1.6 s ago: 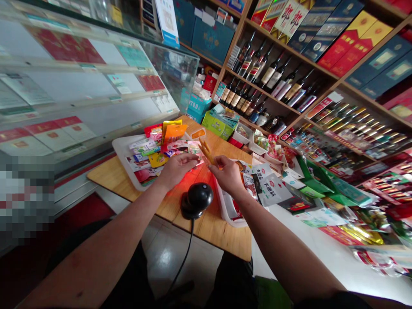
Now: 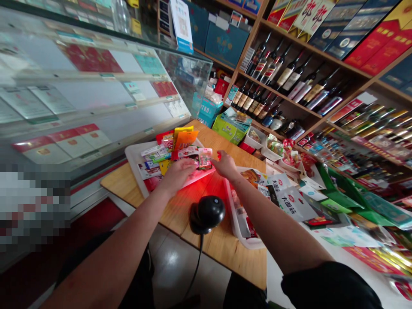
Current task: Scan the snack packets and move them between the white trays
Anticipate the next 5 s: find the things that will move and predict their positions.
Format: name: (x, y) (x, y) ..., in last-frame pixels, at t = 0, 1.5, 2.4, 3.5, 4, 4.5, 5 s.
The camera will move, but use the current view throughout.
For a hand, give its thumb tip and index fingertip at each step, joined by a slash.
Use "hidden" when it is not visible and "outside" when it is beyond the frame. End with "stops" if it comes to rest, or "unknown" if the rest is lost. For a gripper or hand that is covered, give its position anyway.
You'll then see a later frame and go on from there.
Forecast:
green and white snack packet: (205, 160) (212, 171) (212, 176) (238, 173) hidden hidden hidden
left hand: (199, 167)/(197, 164) (201, 176)/(203, 177) (201, 178)/(203, 179) (207, 169)/(207, 168) (183, 159)/(179, 154) unknown
right hand: (212, 159)/(217, 152) (220, 172)/(219, 171) (219, 177)/(220, 178) (242, 172)/(244, 171) (215, 161)/(214, 161) (191, 156)/(194, 159) (193, 154)/(195, 154)

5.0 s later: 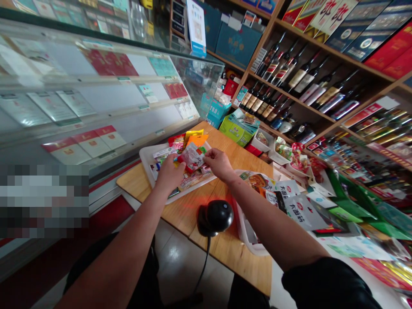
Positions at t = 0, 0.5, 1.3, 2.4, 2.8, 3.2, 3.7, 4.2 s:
red and white snack packet: (192, 157) (206, 165) (220, 179) (248, 179) (256, 180) (246, 181) (241, 182) hidden
left hand: (184, 162)/(180, 155) (200, 166)/(199, 168) (211, 181)/(211, 185) (217, 184)/(217, 179) (218, 184)/(218, 181) (216, 184)/(216, 182) (206, 175)/(205, 172) (207, 169)/(207, 169)
right hand: (204, 158)/(206, 159) (215, 172)/(216, 172) (227, 189)/(224, 190) (257, 189)/(255, 194) (263, 187)/(261, 192) (250, 186)/(249, 188) (250, 182)/(250, 181) (222, 165)/(221, 162)

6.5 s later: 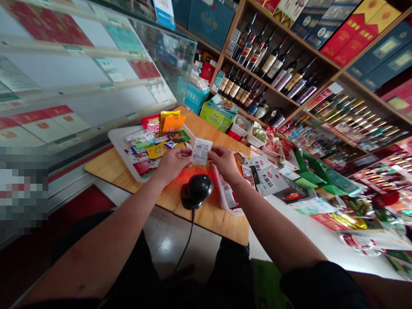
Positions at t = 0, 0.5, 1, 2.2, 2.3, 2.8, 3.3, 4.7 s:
small pink and white snack packet: (202, 151) (203, 157) (205, 157) (268, 236) (272, 241) (283, 225) (291, 201) (281, 199)
left hand: (195, 158)/(193, 153) (200, 161)/(197, 159) (200, 162)/(198, 160) (256, 243)/(256, 237) (260, 247)/(261, 241) (274, 227)/(272, 220) (282, 201)/(287, 198) (280, 205)/(283, 195)
right hand: (208, 152)/(207, 150) (208, 160)/(208, 159) (209, 161)/(209, 158) (265, 240)/(264, 230) (270, 244)/(269, 234) (284, 232)/(284, 227) (294, 208)/(295, 207) (276, 199)/(280, 195)

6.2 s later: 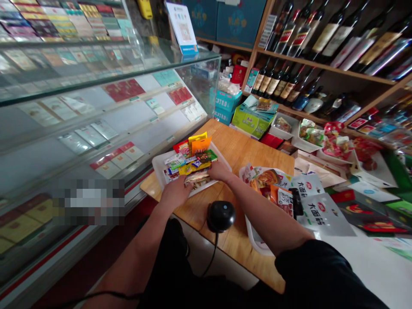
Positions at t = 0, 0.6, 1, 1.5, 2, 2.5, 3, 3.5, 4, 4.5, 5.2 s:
long yellow snack stick packet: (198, 177) (203, 177) (221, 193) (221, 194) (213, 188) (207, 182) (205, 183) (209, 180) (243, 191) (282, 207) (281, 219)
left hand: (191, 182)/(187, 180) (191, 187)/(189, 187) (210, 203)/(206, 200) (213, 206)/(210, 199) (200, 202)/(198, 201) (193, 190)/(192, 189) (191, 187)/(191, 187) (195, 185)/(194, 183) (240, 190)/(236, 191) (289, 200)/(289, 195) (237, 201)/(234, 194)
right hand: (210, 173)/(208, 173) (234, 181)/(232, 184) (266, 202)/(269, 211) (268, 208)/(268, 217) (251, 204)/(252, 210) (237, 192)/(236, 196) (234, 195)/(231, 197) (240, 193)/(237, 196) (283, 224)/(282, 226) (315, 252)/(312, 247) (323, 264)/(320, 255)

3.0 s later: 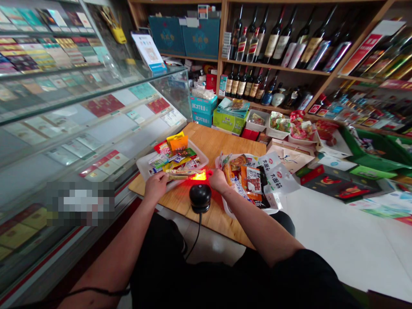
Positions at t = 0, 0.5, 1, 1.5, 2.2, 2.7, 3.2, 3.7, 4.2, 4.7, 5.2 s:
long yellow snack stick packet: (185, 174) (187, 170) (215, 173) (249, 180) (249, 190) stops
clear packet with pale snack: hidden hidden hidden hidden hidden hidden hidden hidden (176, 180) (178, 179) (183, 191)
left hand: (169, 174)/(170, 176) (171, 171)/(171, 171) (202, 165)/(202, 168) (243, 168)/(244, 165) (204, 176)/(203, 173) (171, 197)/(167, 196) (172, 196)/(170, 193) (178, 185)/(176, 180) (177, 185)/(175, 185) (176, 178)/(174, 177) (167, 194)/(165, 195)
right hand: (208, 177)/(205, 179) (210, 173)/(208, 176) (240, 187)/(240, 188) (267, 203)/(266, 201) (272, 210)/(271, 205) (261, 211)/(260, 209) (254, 213)/(252, 211) (245, 215)/(244, 214) (237, 214)/(235, 214) (234, 216)/(231, 216) (209, 203)/(205, 200)

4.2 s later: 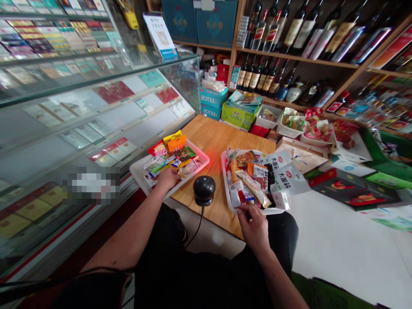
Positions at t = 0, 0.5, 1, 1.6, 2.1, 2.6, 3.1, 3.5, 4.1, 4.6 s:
clear packet with pale snack: (181, 171) (183, 170) (188, 183) (202, 197) (194, 171) (195, 164) (197, 165) (203, 163) (230, 160) (249, 163)
left hand: (181, 176)/(179, 176) (181, 169)/(179, 167) (171, 184)/(169, 184) (189, 195)/(194, 186) (188, 175)/(183, 164) (187, 166)/(186, 159) (190, 166)/(188, 160) (197, 162)/(194, 157) (221, 161)/(217, 158) (241, 164)/(238, 161)
right hand: (241, 211)/(239, 210) (238, 212)/(235, 212) (214, 196)/(209, 193) (211, 196)/(214, 199) (207, 174)/(207, 179) (208, 167)/(206, 171) (210, 167)/(209, 172) (217, 167)/(216, 171) (246, 165)/(242, 168) (265, 167)/(260, 169)

